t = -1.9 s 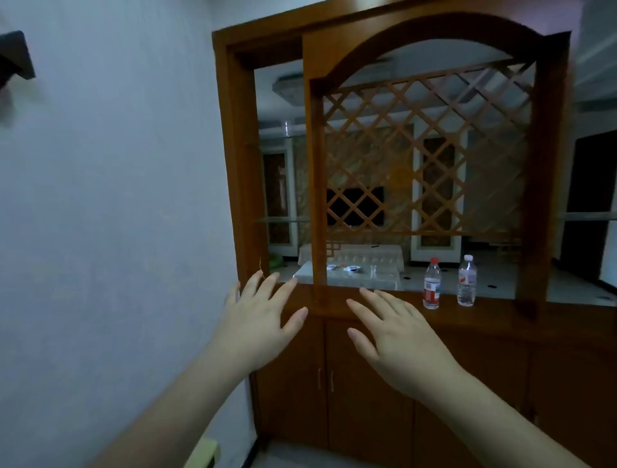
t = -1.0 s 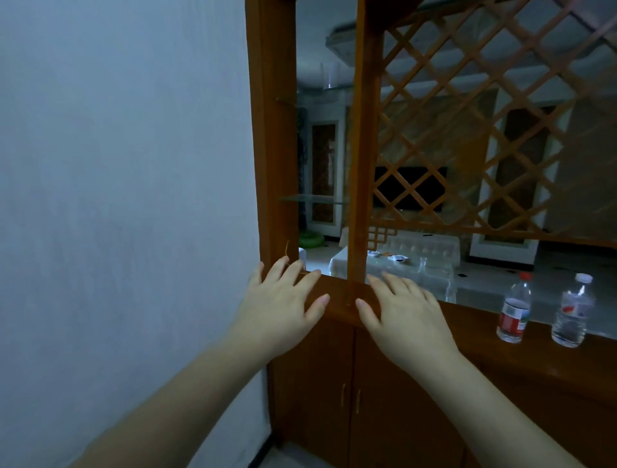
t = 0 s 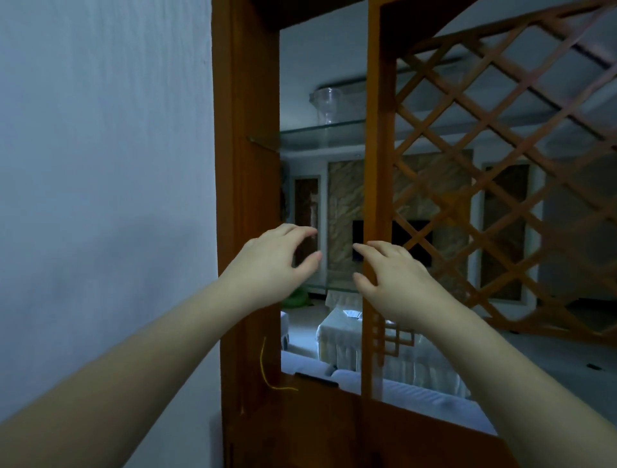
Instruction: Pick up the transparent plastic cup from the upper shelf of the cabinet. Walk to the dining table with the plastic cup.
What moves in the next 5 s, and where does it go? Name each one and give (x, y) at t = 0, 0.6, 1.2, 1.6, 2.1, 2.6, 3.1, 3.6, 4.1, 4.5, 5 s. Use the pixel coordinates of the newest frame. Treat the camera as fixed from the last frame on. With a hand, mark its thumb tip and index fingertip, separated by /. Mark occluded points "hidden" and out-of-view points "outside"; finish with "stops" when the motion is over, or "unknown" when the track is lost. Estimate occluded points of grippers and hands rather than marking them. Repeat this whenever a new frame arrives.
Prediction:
transparent plastic cup: (327, 106) (327, 106) (327, 106) (327, 109) (325, 102) (296, 115) (309, 180) (338, 242) (383, 326) (508, 411) outside
left hand: (322, 250)/(319, 223) (319, 163)/(317, 149) (315, 101)/(298, 85) (333, 101)/(314, 88) (332, 96)/(320, 85) (303, 110)/(297, 95) (313, 179)/(308, 151) (330, 244)/(336, 217) (364, 328)/(375, 291) (485, 397)/(496, 359) outside
right hand: (351, 269)/(353, 237) (328, 174)/(329, 158) (328, 141)/(324, 136) (340, 138)/(335, 139) (341, 130)/(335, 134) (324, 145)/(316, 144) (326, 193)/(312, 195) (341, 254)/(331, 252) (383, 339)/(371, 330) (518, 439)/(496, 419) unknown

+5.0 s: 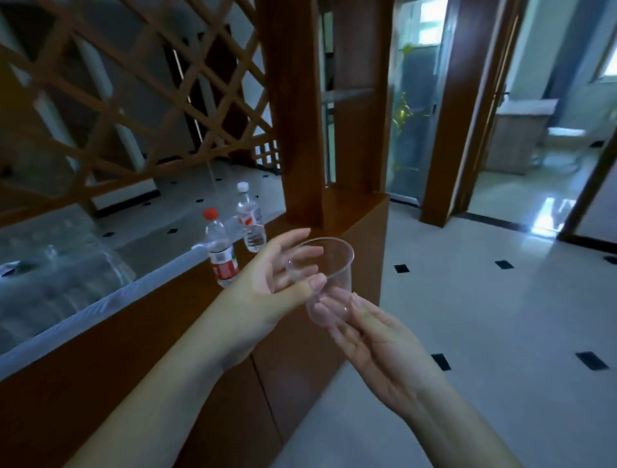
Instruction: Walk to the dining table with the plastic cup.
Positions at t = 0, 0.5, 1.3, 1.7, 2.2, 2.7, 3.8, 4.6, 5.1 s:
transparent plastic cup: (324, 278) (442, 257) (565, 230) outside outside outside outside outside outside
left hand: (322, 280)/(309, 229) (450, 254)/(442, 218) (569, 206)/(570, 189) outside outside outside outside outside outside
right hand: (350, 298)/(326, 290) (463, 274)/(441, 267) (576, 240)/(559, 237) outside outside outside outside outside outside

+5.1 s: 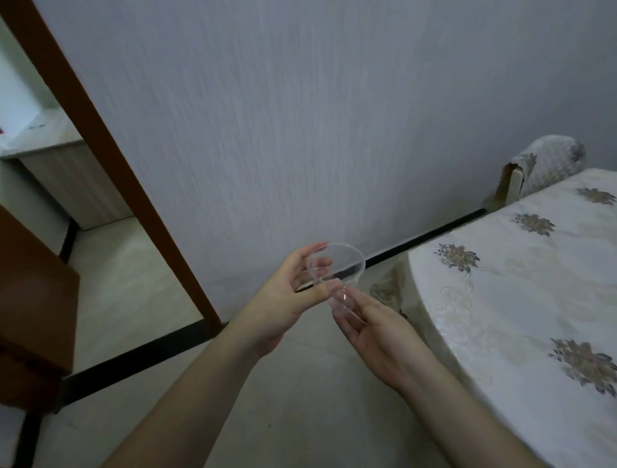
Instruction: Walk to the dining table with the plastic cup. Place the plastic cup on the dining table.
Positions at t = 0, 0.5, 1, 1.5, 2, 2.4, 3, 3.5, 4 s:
transparent plastic cup: (337, 273) (307, 199) (327, 187) (422, 197) (477, 211) (492, 212) (487, 221) (495, 235) (493, 237)
left hand: (340, 285)/(328, 244) (300, 201)/(300, 177) (316, 185)/(324, 167) (416, 195)/(422, 180) (472, 214)/(481, 198) (483, 212)/(495, 201) (481, 224)/(494, 216) (492, 238)/(508, 229) (490, 240)/(502, 230)
right hand: (351, 293)/(336, 285) (319, 214)/(310, 214) (335, 202)/(330, 202) (427, 216)/(422, 212) (485, 223)/(477, 219) (492, 226)/(491, 223) (501, 226)/(497, 228) (511, 238)/(509, 245) (512, 239)/(510, 248)

